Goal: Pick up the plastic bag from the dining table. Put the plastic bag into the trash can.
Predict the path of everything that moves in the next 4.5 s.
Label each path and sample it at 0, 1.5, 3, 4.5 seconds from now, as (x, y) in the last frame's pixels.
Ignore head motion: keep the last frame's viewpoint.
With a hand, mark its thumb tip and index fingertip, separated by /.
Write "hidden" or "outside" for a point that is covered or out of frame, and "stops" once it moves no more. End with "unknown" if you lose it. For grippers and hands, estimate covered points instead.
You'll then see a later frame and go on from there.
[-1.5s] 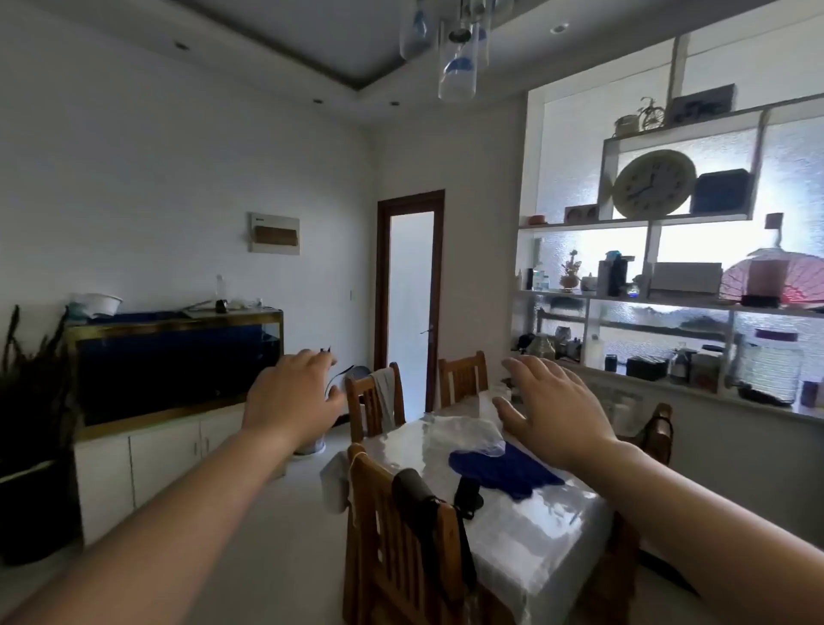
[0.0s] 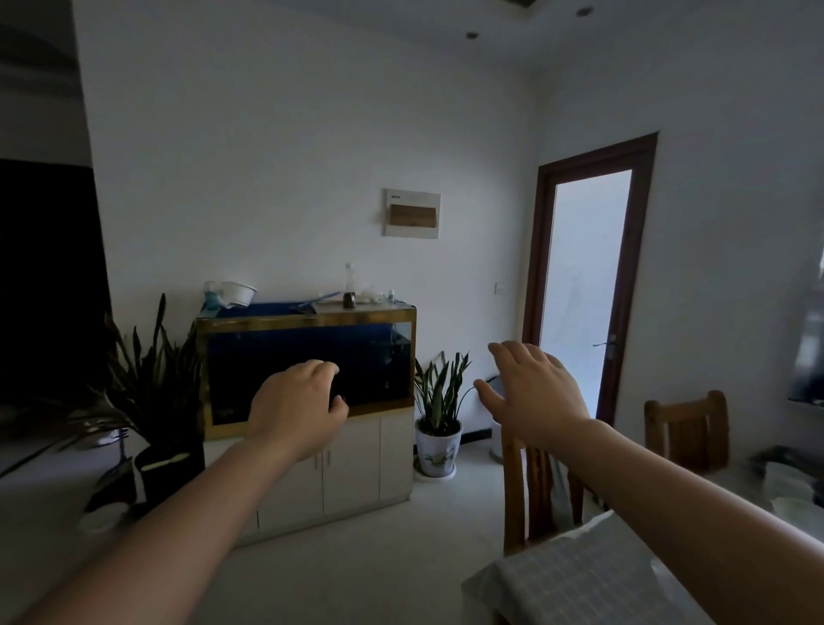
clear plastic bag: (672, 586) (672, 586) (712, 559) (485, 353)
left hand: (342, 386)/(340, 356) (568, 376)/(579, 360) (665, 508)/(664, 517) (464, 334)/(464, 332)
right hand: (476, 378)/(489, 348) (650, 399)/(681, 387) (679, 546)/(679, 550) (516, 351)/(517, 344)

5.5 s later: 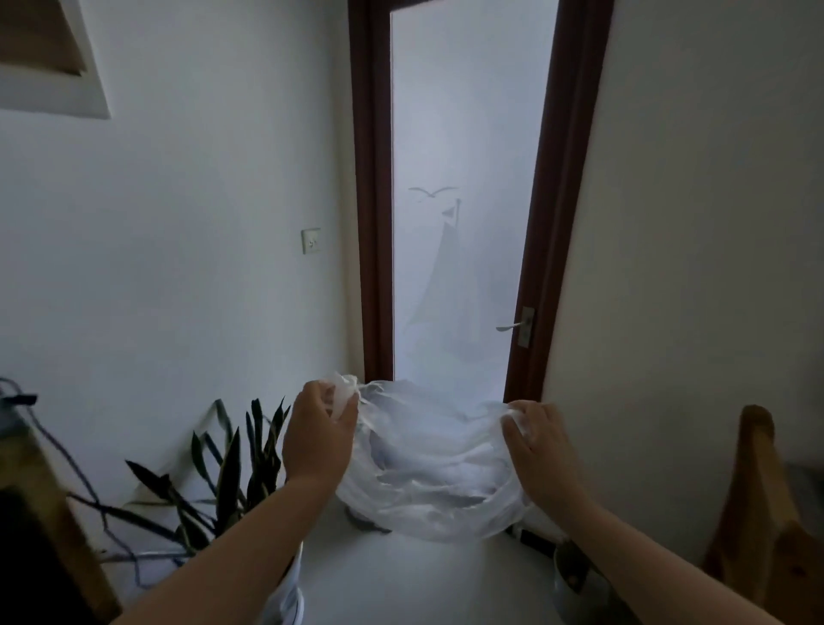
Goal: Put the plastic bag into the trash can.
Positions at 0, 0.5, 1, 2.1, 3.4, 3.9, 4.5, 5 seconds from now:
clear plastic bag: (431, 460) (437, 381) (396, 327) (377, 359) (368, 461) (379, 464) (373, 462) (370, 465)
left hand: (352, 391)/(334, 390) (373, 350)/(366, 355) (350, 309)/(344, 314) (342, 342)/(341, 342) (336, 448)/(333, 459) (353, 450)/(349, 458) (342, 448)/(346, 452) (340, 446)/(343, 455)
right hand: (506, 416)/(507, 407) (499, 349)/(494, 351) (439, 308)/(440, 307) (389, 339)/(390, 335) (373, 430)/(379, 436) (377, 435)/(380, 432) (375, 433)/(373, 435) (376, 429)/(381, 434)

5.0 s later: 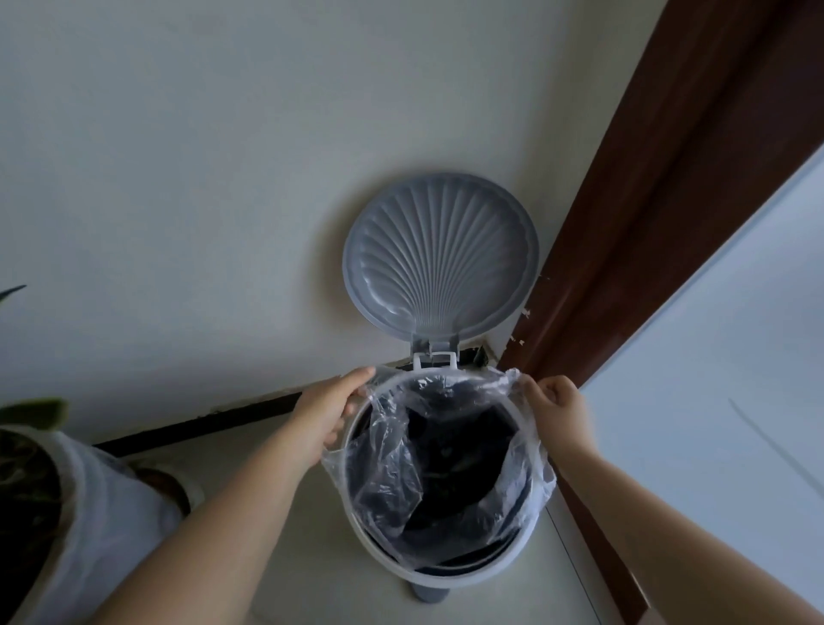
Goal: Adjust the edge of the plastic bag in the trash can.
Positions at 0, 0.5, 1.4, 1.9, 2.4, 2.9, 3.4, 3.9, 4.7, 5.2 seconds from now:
clear plastic bag: (440, 466) (437, 449) (434, 442) (436, 454) (439, 476) (436, 474) (437, 477) (437, 472) (442, 473) (433, 467)
left hand: (373, 369)/(372, 398) (355, 372)/(345, 404) (429, 535)/(429, 488) (397, 541)/(413, 534) (396, 580)/(389, 585) (380, 596)/(395, 598) (412, 431)/(380, 386) (417, 427)/(381, 374) (392, 433)/(377, 417) (333, 399)/(337, 399)
right hand: (521, 375)/(533, 397) (524, 391)/(527, 411) (469, 530)/(460, 467) (517, 514)/(486, 498) (509, 567)/(510, 574) (519, 590)/(505, 575) (485, 430)/(500, 385) (471, 419)/(494, 359) (484, 403)/(510, 374) (370, 582)/(389, 558)

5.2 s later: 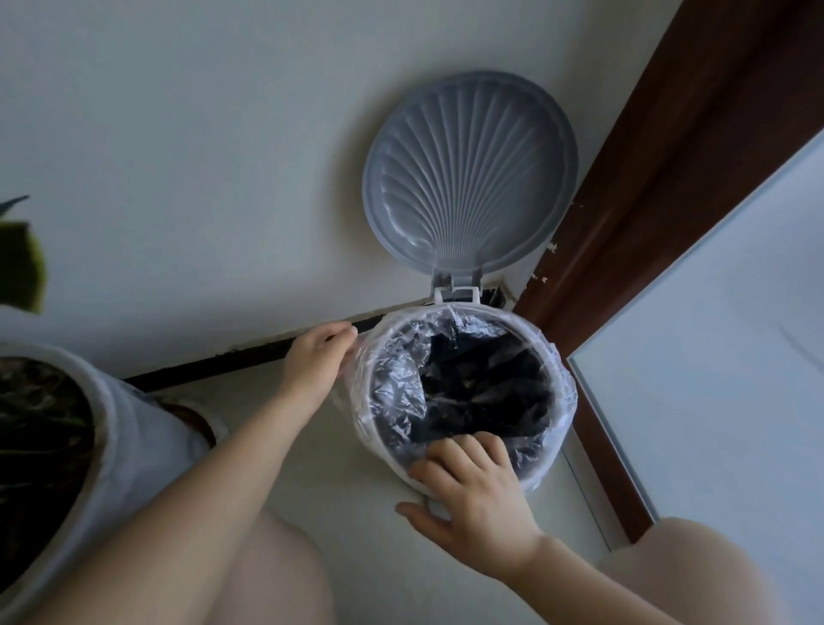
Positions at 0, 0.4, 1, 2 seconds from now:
left hand: (357, 328)/(360, 328) (372, 333)/(377, 337) (383, 337)/(387, 354) (423, 364)/(388, 308)
right hand: (402, 496)/(418, 476) (419, 479)/(421, 486) (421, 512)/(415, 507) (503, 363)/(537, 313)

